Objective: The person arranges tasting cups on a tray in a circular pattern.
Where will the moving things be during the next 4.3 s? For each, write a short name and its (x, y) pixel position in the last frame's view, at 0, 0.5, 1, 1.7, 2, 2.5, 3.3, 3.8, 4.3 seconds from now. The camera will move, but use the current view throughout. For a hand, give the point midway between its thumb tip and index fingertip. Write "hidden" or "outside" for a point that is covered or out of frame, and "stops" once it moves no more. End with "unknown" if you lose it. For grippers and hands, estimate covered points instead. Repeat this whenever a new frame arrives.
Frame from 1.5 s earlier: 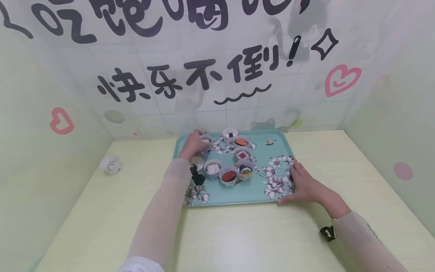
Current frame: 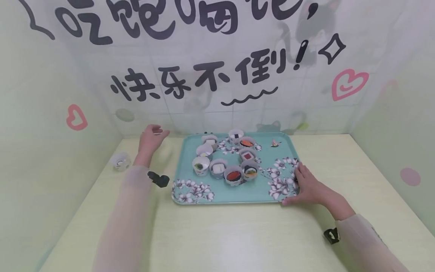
small white tasting cup with dark-marked sushi: (120, 162) (120, 162) (121, 161) (121, 160) (121, 159) (134, 147) (191, 124) (212, 127) (226, 136)
left hand: (157, 128) (137, 128) (120, 139) (113, 154) (114, 157) (130, 144) (186, 121) (209, 124) (221, 134)

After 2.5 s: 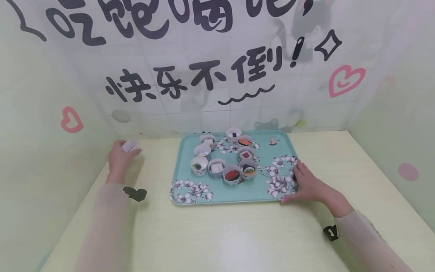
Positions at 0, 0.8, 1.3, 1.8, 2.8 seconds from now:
small white tasting cup with dark-marked sushi: (130, 148) (188, 124) (209, 127) (224, 135) (223, 140)
left hand: (126, 145) (183, 122) (206, 124) (219, 133) (216, 138)

